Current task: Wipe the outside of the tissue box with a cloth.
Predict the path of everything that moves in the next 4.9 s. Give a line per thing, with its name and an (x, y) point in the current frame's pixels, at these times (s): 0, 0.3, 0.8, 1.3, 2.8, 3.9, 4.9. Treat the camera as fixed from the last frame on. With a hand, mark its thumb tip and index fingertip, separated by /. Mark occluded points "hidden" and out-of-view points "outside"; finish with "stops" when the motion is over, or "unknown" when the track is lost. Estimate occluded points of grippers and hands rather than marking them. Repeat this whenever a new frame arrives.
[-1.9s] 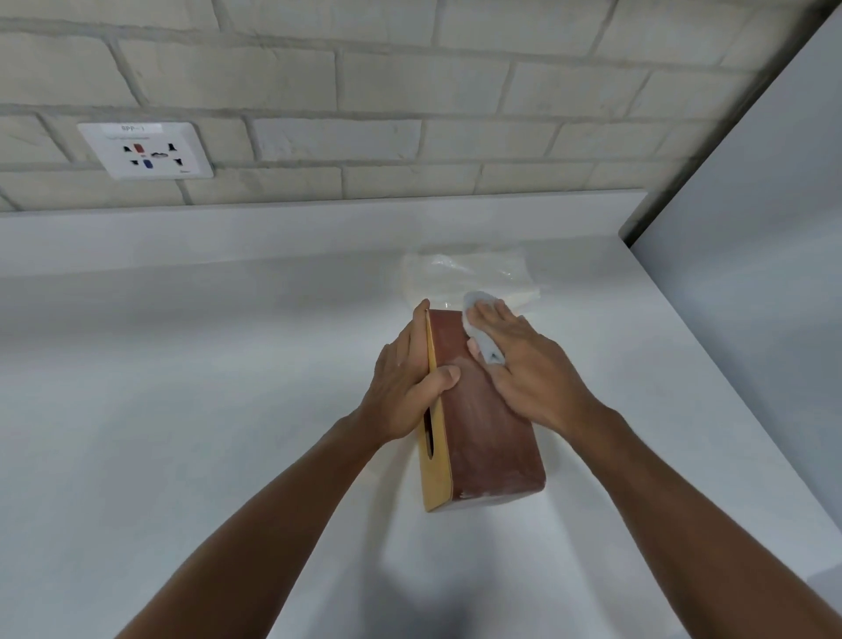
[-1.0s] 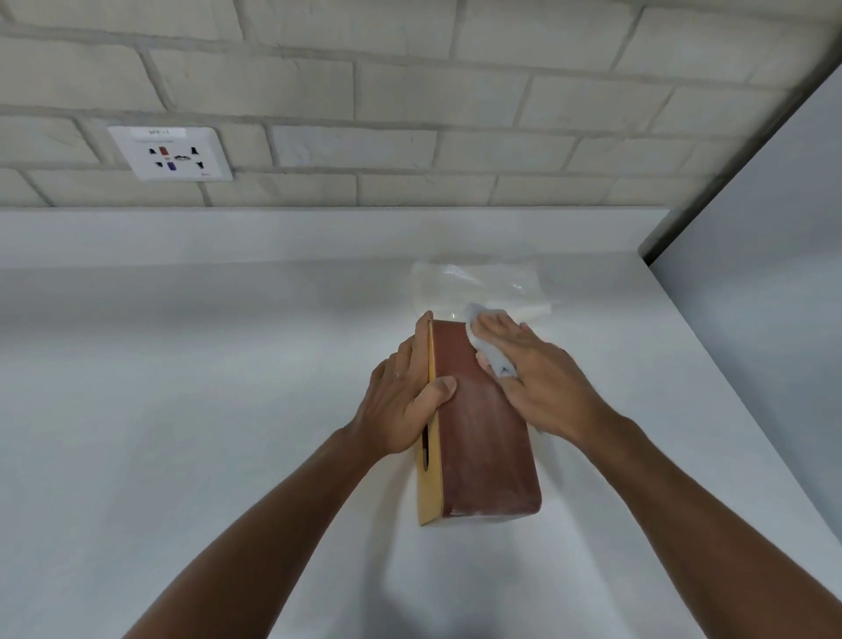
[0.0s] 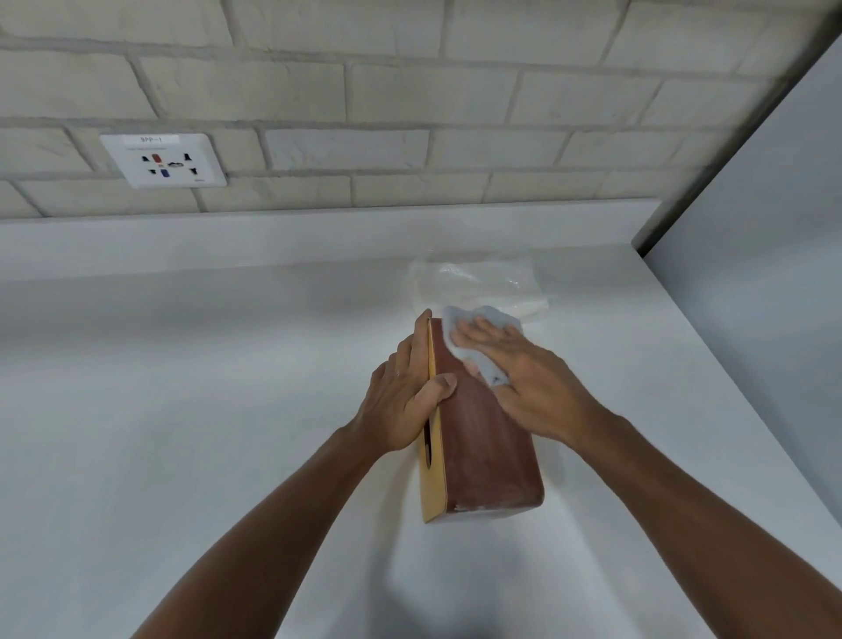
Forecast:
light grey cloth: (479, 343) (494, 341) (478, 341) (498, 331) (480, 367) (484, 381) (504, 379)
left hand: (450, 370)/(434, 313) (448, 369)/(426, 309) (450, 372)/(438, 319) (446, 372)/(423, 307) (427, 341)/(449, 337) (429, 340)/(441, 315) (438, 360)/(442, 345)
right hand: (489, 367)/(454, 326) (503, 356)/(480, 318) (486, 364)/(451, 326) (483, 325)/(468, 316) (498, 399)/(462, 349) (507, 414)/(459, 369) (513, 408)/(488, 360)

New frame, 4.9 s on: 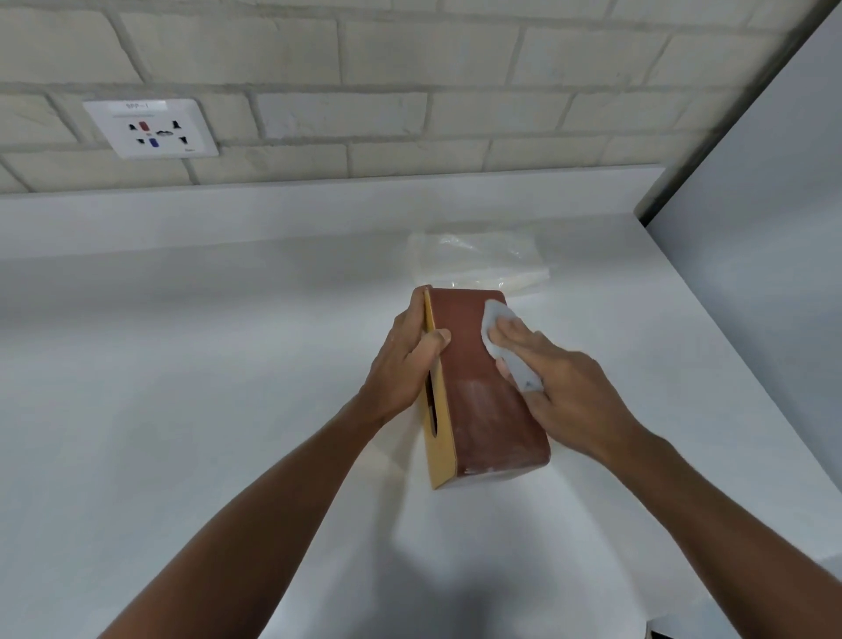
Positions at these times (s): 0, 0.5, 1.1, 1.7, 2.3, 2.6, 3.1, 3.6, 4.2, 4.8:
light grey cloth: (508, 345) (486, 343) (494, 388) (486, 396) (498, 393) (513, 343) (525, 401) (521, 363) (534, 400) (513, 422)
left hand: (442, 328)/(445, 314) (446, 330)/(449, 307) (444, 334)/(454, 314) (442, 334)/(447, 311) (442, 334)/(450, 304) (443, 336)/(458, 305) (444, 332)/(457, 293) (444, 333)/(458, 298) (445, 333)/(465, 297) (443, 333)/(458, 294)
right hand: (517, 374)/(492, 327) (493, 375)/(466, 327) (490, 437)/(447, 382) (492, 447)/(441, 393) (515, 438)/(468, 383) (506, 356)/(491, 322) (527, 431)/(508, 381) (520, 385)/(504, 344) (561, 433)/(509, 378) (540, 459)/(495, 403)

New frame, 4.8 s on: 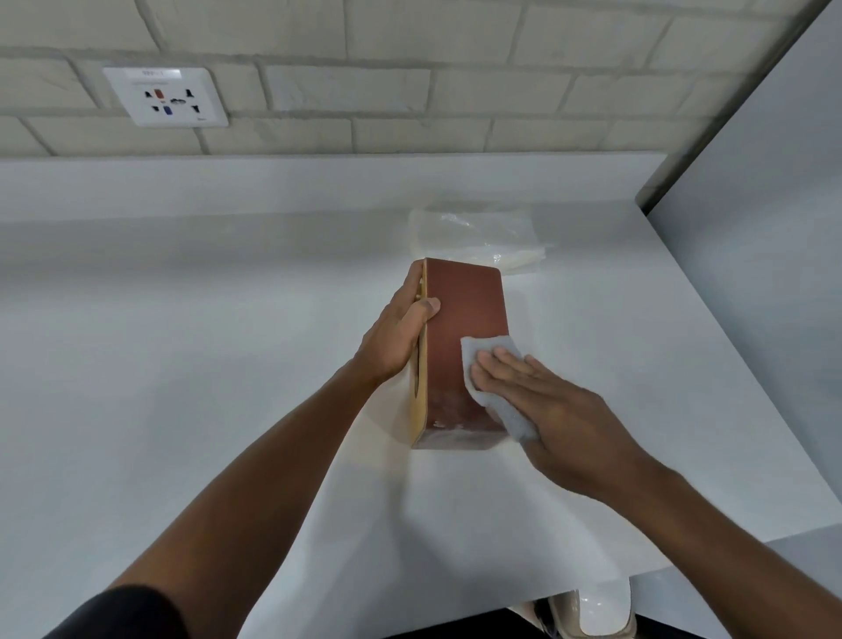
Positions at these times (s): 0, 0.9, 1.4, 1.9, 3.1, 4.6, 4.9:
light grey cloth: (496, 382) (491, 365) (482, 380) (485, 371) (487, 419) (505, 360) (499, 389)
left hand: (434, 299)/(450, 263) (438, 393)/(441, 310) (449, 439)/(440, 314) (455, 432)/(441, 317) stops
right hand: (520, 417)/(480, 364) (506, 396)/(474, 345) (482, 425)/(443, 373) (499, 407)/(464, 355) (487, 455)/(458, 405) (522, 382)/(489, 337) (505, 423)/(467, 375)

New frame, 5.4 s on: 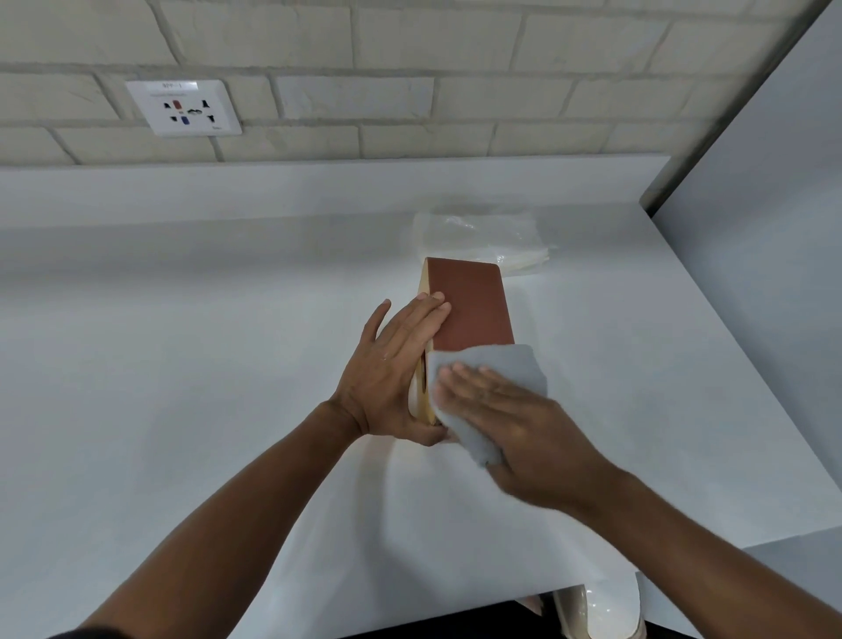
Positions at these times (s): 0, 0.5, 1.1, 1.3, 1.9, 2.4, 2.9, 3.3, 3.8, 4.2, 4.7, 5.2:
brown tissue box with wooden lid: (470, 347) (470, 348) (476, 345) (482, 344) (498, 330) (498, 333) (492, 333) stops
light grey cloth: (485, 391) (513, 366) (540, 416) (550, 404) (587, 338) (592, 301) (573, 262) (492, 253) (500, 247) (501, 259) (526, 266) (493, 255)
left hand: (464, 423)/(440, 305) (458, 432)/(441, 307) (403, 448)/(441, 322) (425, 450)/(447, 305) (483, 407)/(448, 230) (496, 367)/(451, 212) (496, 370)/(440, 221) (491, 362)/(464, 236) (492, 357)/(449, 233) (492, 357)/(450, 237) (493, 354)/(443, 238) (493, 355)/(463, 237)
right hand: (481, 430)/(443, 383) (515, 371)/(490, 337) (547, 364)/(511, 402) (560, 349)/(527, 375) (592, 284)/(560, 329) (610, 244)/(582, 295) (567, 227)/(544, 242) (476, 248)/(462, 225) (486, 243)/(478, 252) (501, 265)/(466, 227) (528, 279)/(498, 242) (499, 281)/(462, 238)

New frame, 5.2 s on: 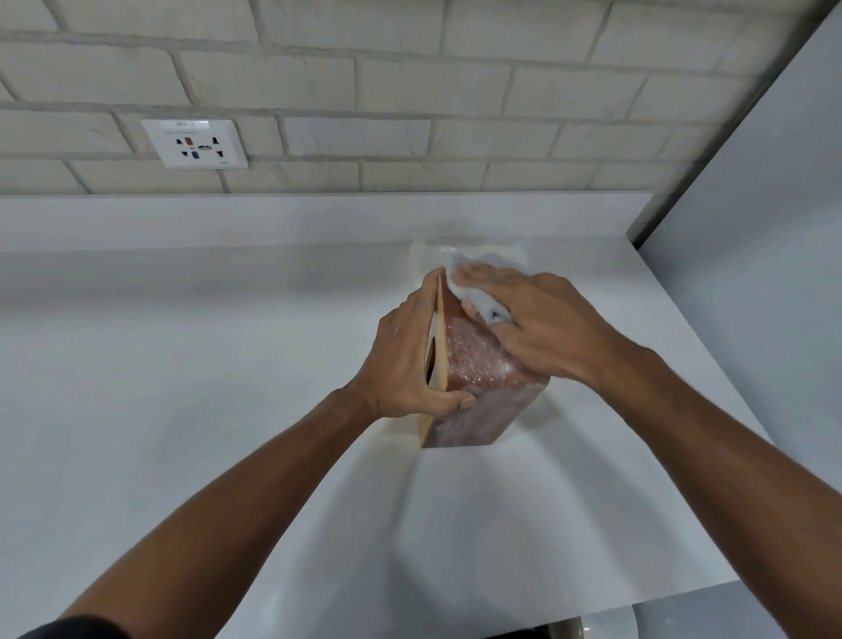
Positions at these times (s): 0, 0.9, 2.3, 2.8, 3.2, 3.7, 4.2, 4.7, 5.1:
light grey cloth: (484, 287) (459, 292) (500, 298) (462, 293) (488, 295) (500, 323) (514, 319) (519, 331) (500, 341)
left hand: (484, 383)/(456, 269) (483, 383)/(457, 300) (482, 389)/(447, 279) (484, 391)/(460, 292) (487, 383)/(444, 274) (481, 395)/(463, 287) (485, 393)/(458, 271) (487, 390)/(454, 270) (481, 393)/(453, 278)
right hand: (490, 311)/(455, 270) (476, 301)/(431, 271) (504, 306)/(478, 269) (476, 303)/(444, 275) (502, 320)/(468, 275) (518, 357)/(477, 311) (523, 339)/(495, 301) (528, 368)/(493, 320) (507, 396)/(466, 336)

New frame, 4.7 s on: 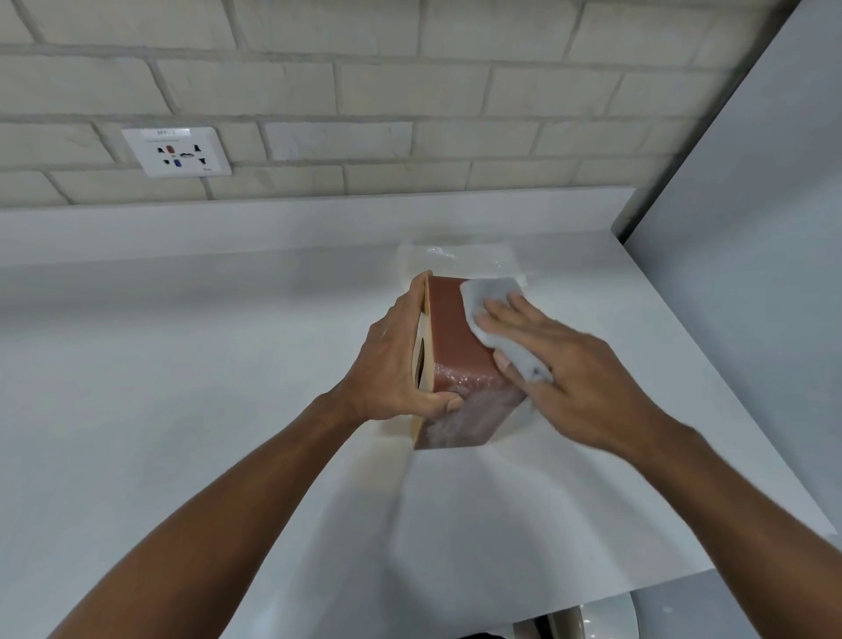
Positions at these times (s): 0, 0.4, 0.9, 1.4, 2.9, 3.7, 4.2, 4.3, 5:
light grey cloth: (501, 327) (482, 337) (487, 339) (485, 330) (497, 363) (498, 354) (489, 358) (490, 359) (540, 363)
left hand: (472, 386)/(437, 269) (467, 389)/(437, 277) (468, 385)/(446, 270) (470, 387)/(460, 272) (466, 387)/(448, 273) (467, 382)/(450, 265) (458, 383)/(440, 273) (457, 382)/(437, 271) (474, 378)/(443, 257)
right hand: (511, 363)/(475, 317) (490, 391)/(449, 333) (505, 392)/(461, 332) (506, 379)/(463, 319) (509, 401)/(471, 352) (515, 395)/(476, 342) (481, 409)/(446, 354) (497, 402)/(454, 352) (533, 372)/(521, 332)

